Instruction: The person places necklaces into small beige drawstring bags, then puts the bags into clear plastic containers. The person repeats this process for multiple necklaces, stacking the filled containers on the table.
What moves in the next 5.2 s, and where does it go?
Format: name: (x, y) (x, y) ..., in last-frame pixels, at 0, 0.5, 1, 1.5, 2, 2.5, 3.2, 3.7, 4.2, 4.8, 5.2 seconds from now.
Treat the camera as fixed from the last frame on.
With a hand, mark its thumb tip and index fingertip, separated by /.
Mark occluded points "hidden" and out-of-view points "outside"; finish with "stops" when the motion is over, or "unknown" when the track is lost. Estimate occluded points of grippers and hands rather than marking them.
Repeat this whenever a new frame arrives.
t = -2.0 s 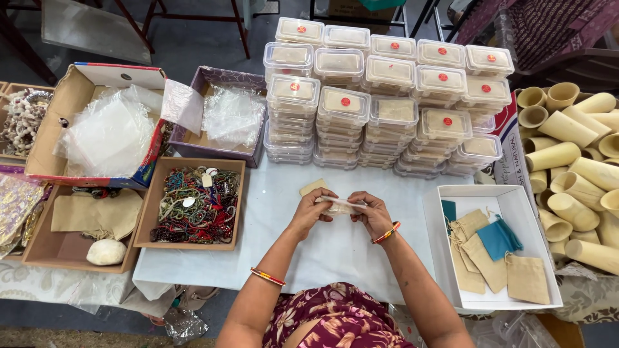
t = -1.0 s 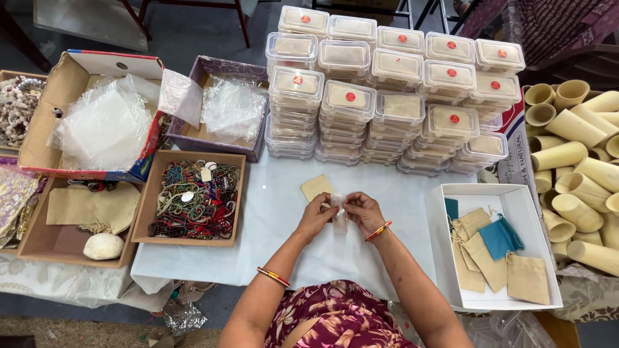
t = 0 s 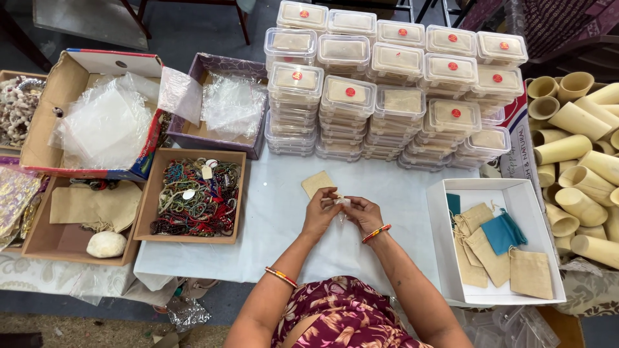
small clear plastic packet with necklace: (341, 205) (340, 215) (325, 214) (331, 214) (328, 213) hidden hidden hidden hidden hidden hidden
small beige drawstring bag: (317, 185) (317, 190) (319, 192) (322, 192) (321, 191) (324, 192) (320, 194) (325, 200) (327, 209) (331, 206) (334, 209)
left hand: (342, 205)/(337, 191) (322, 204)/(321, 200) (319, 214)/(326, 202) (323, 217)/(332, 207) (321, 217)/(320, 205) (322, 214)/(326, 205) (313, 219)/(311, 205) (309, 219)/(307, 212) (297, 225)/(293, 225) (336, 213)/(334, 213) (329, 218)/(330, 211)
right hand: (345, 207)/(344, 198) (340, 213)/(341, 201) (328, 210)/(330, 203) (333, 207)/(336, 203) (329, 205)/(341, 208) (332, 207)/(338, 203) (324, 207)/(327, 196) (341, 218)/(346, 211) (365, 220)/(368, 217) (330, 239)/(328, 224) (339, 230)/(335, 221)

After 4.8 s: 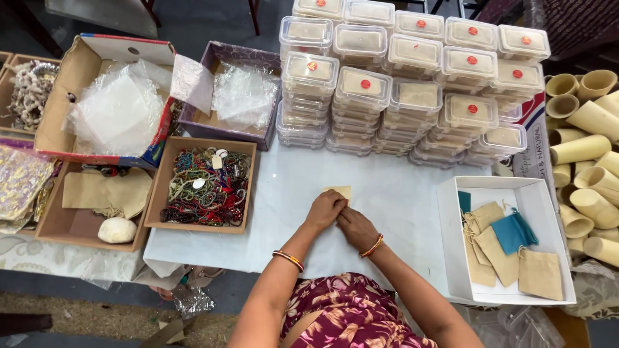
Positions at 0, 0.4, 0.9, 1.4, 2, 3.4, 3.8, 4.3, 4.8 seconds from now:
small beige drawstring bag: (340, 194) (342, 197) (340, 205) (337, 205) (333, 208) (331, 217) (335, 219) (337, 220) (287, 191)
left hand: (345, 202)/(343, 202) (337, 207)/(339, 200) (333, 217)/(336, 203) (331, 222)/(331, 214) (327, 216)/(325, 207) (336, 218)/(329, 209) (340, 221)/(331, 212) (343, 221)/(335, 211) (293, 193)/(285, 185)
right hand: (339, 228)/(337, 213) (348, 218)/(344, 210) (343, 221)/(338, 210) (342, 221)/(339, 214) (332, 217)/(343, 203) (481, 302)/(508, 294) (497, 305)/(511, 307) (472, 337)/(464, 333) (351, 197)/(347, 198)

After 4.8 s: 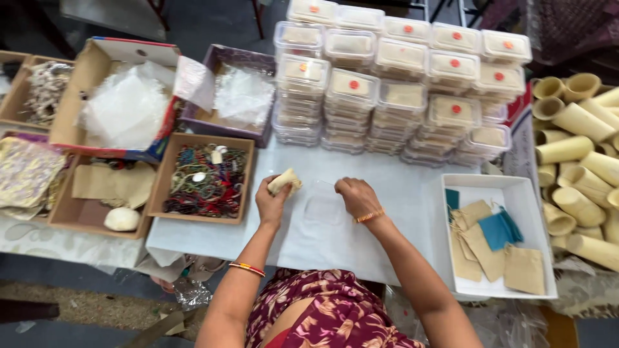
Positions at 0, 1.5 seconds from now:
small beige drawstring bag: (283, 182) (308, 187)
clear plastic container with lid: (325, 205) (310, 180)
left hand: (289, 184)/(282, 176) (302, 205)/(302, 200)
right hand: (344, 189)/(341, 190) (310, 186)/(328, 154)

